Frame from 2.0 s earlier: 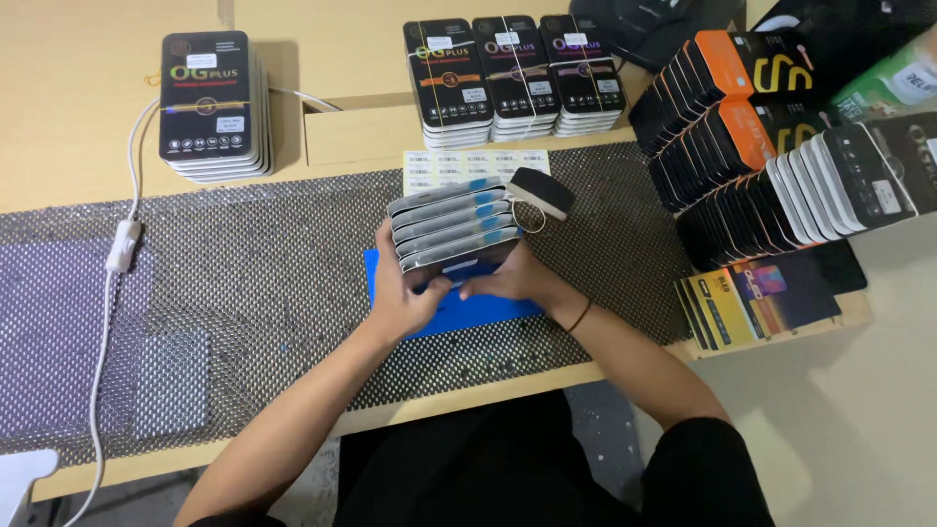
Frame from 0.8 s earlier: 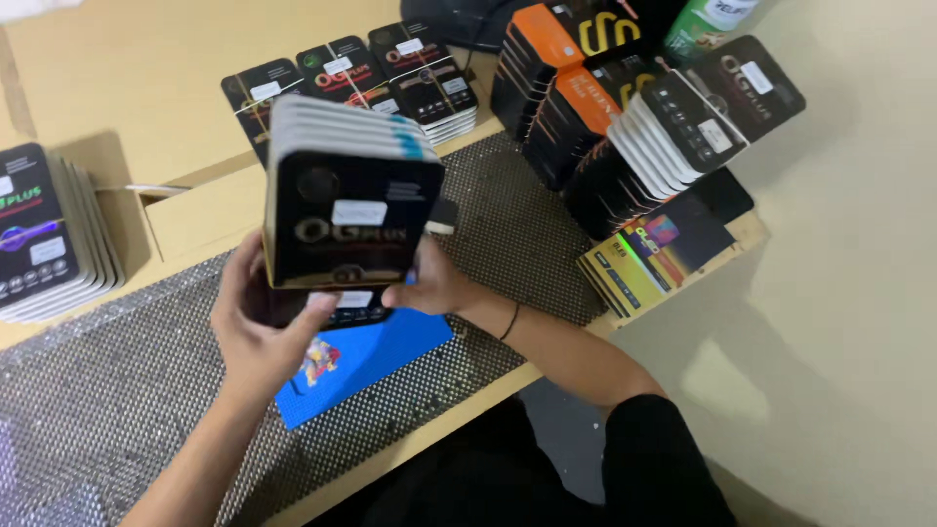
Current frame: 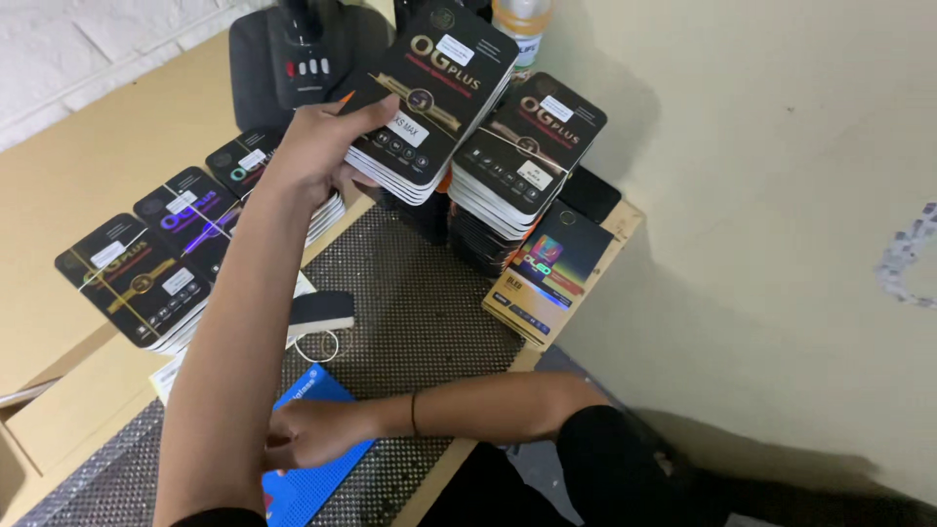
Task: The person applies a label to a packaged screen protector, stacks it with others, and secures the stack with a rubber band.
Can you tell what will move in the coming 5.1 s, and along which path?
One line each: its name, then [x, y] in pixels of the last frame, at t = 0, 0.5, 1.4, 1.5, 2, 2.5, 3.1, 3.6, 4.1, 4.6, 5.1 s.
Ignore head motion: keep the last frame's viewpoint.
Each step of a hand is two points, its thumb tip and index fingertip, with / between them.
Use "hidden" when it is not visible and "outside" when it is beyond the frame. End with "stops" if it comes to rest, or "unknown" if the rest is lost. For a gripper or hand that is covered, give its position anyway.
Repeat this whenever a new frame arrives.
stack of black OG Plus screen protector packs: [429, 100] [476, 96] [469, 109] [471, 108] [312, 255] stops
left hand: [401, 105]/[399, 122] [436, 73]/[435, 111] [421, 103]/[415, 132] [423, 103]/[415, 129] [418, 102]/[411, 130] [395, 96]/[367, 78] [397, 106]/[366, 83] [345, 301]/[354, 290] [293, 417]/[292, 381] [291, 435]/[280, 393] [259, 456]/[238, 425]
right hand: [249, 464]/[263, 475] [259, 451]/[226, 437] [285, 444]/[268, 437] [286, 446]/[283, 440] [285, 441]/[286, 436] [290, 429]/[293, 425] [290, 429]/[294, 426] [301, 352]/[303, 348] [296, 412]/[304, 406] [301, 420]/[294, 412] [269, 374]/[259, 364]

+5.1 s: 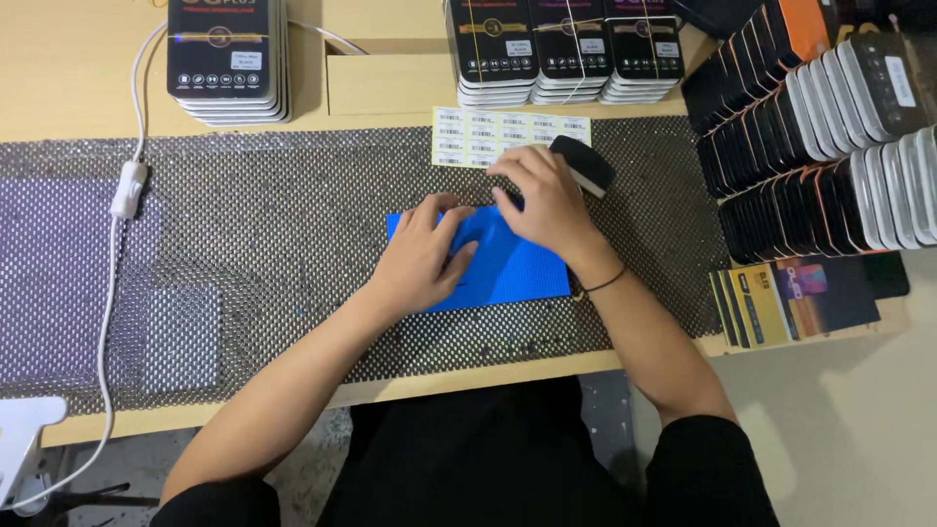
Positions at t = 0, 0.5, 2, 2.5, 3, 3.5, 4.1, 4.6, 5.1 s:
sheet of barcode labels: [498, 138] [485, 145] [447, 161] [446, 170] [449, 194] [455, 197] [451, 191] stops
left hand: [471, 249]/[471, 213] [466, 257]/[463, 232] [426, 225]/[407, 183] [428, 227]/[437, 201] [438, 227]/[445, 201] [440, 237]/[431, 178] [442, 230]/[438, 196] [448, 235]/[451, 211] [411, 210]/[434, 212]
right hand: [496, 191]/[492, 178] [483, 173]/[484, 154] [486, 197]/[474, 197] [463, 216]/[456, 181] [456, 229]/[453, 187] [461, 224]/[459, 185] [457, 231]/[452, 188] [455, 235]/[450, 217] [447, 246]/[440, 232]

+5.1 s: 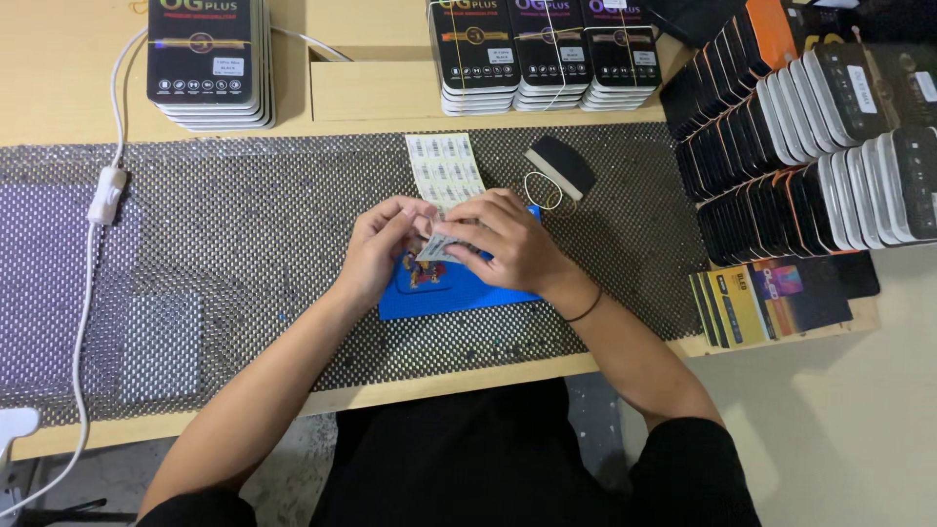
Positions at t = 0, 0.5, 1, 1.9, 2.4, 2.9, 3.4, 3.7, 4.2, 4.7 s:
sheet of barcode labels: [447, 190] [435, 192] [427, 180] [432, 190] [427, 185] [432, 183] [440, 194] [471, 197] [442, 212] [446, 208]
small white barcode label: hidden hidden [440, 248] [485, 117] [470, 96] [471, 90] stops
left hand: [410, 207]/[433, 210] [424, 219]/[422, 202] [416, 213]/[418, 201] [420, 217]/[427, 206] [419, 212]/[420, 217] [417, 211]/[420, 214] [425, 225]/[430, 212] [446, 239]/[439, 212] [424, 204]/[431, 210] [430, 217]/[437, 226]
right hand: [445, 245]/[438, 230] [445, 253]/[436, 250] [445, 257]/[441, 256] [494, 106]/[491, 98] [461, 76]/[465, 59] [460, 77]/[493, 58] [469, 185]/[470, 160] [488, 208]/[492, 169] [468, 247]/[467, 214] [440, 271]/[431, 256]

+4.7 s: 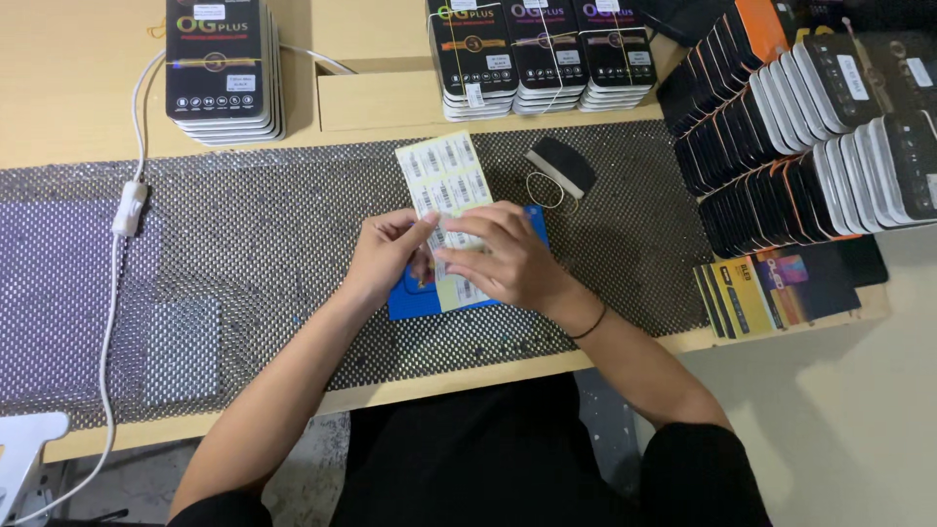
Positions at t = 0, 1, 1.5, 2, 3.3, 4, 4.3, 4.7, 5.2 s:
sheet of barcode labels: [451, 208] [430, 208] [431, 213] [435, 213] [437, 213] [437, 217] [437, 216] [434, 213] [440, 229]
small white barcode label: hidden [477, 215] [497, 90] [488, 93] stops
left hand: [436, 217]/[443, 226] [397, 196]/[412, 210] [405, 196]/[421, 210] [407, 201]/[424, 198] [408, 201]/[425, 195] [410, 203]/[426, 195] [410, 204]/[428, 196] [411, 192]/[428, 206] [408, 214]/[419, 237]
right hand: [447, 268]/[438, 254] [472, 222]/[475, 221] [498, 79]/[491, 68] [475, 85]/[489, 69] [479, 74]/[482, 78] [482, 82]/[494, 67] [477, 84]/[508, 77] [492, 115]/[494, 97] [425, 244]/[414, 223]

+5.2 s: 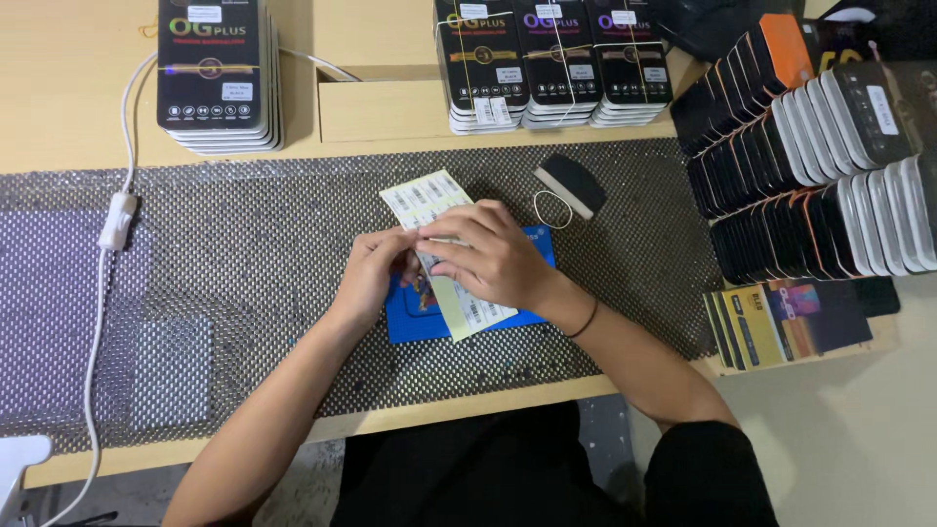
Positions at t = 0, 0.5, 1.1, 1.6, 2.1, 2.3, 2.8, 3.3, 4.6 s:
sheet of barcode labels: [447, 252] [452, 260] [447, 238] [451, 239] [453, 238] [453, 241] [460, 239] [457, 251] [464, 265]
small white barcode label: hidden [430, 253] [512, 117] [515, 105] stops
right hand: [430, 268]/[420, 246] [432, 264]/[432, 264] [512, 106]/[506, 97] [509, 90]/[520, 75] [505, 98]/[539, 82] [522, 103]/[538, 87] [491, 200]/[484, 199] [482, 248]/[483, 249] [441, 263]/[431, 255]

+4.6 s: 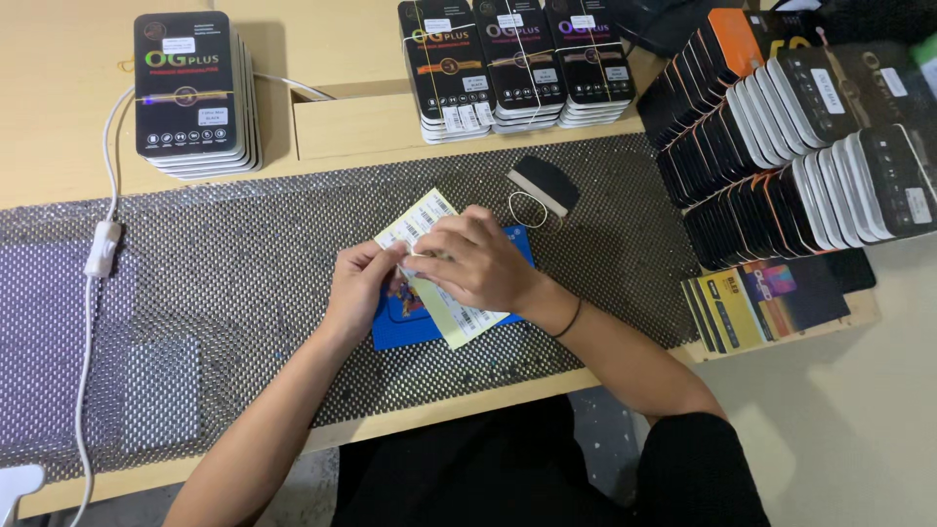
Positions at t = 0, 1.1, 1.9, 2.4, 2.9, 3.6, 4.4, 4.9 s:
sheet of barcode labels: [442, 269] [444, 265] [418, 238] [428, 245] [425, 246] [430, 250] [457, 291] [472, 300]
small white barcode label: hidden hidden [451, 225] [514, 115] stops
left hand: [403, 245]/[408, 270] [422, 249]/[428, 274] [368, 218]/[380, 255] [368, 223]/[383, 250] [369, 222]/[382, 250] [377, 230]/[390, 253] [422, 262]/[426, 253] [411, 255]/[420, 246]
right hand: [419, 269]/[408, 262] [422, 262]/[421, 271] [451, 221]/[455, 229] [517, 104]/[530, 91] [511, 99]/[534, 92] [530, 116]/[542, 100] [413, 262]/[414, 244] [416, 250]/[411, 246]

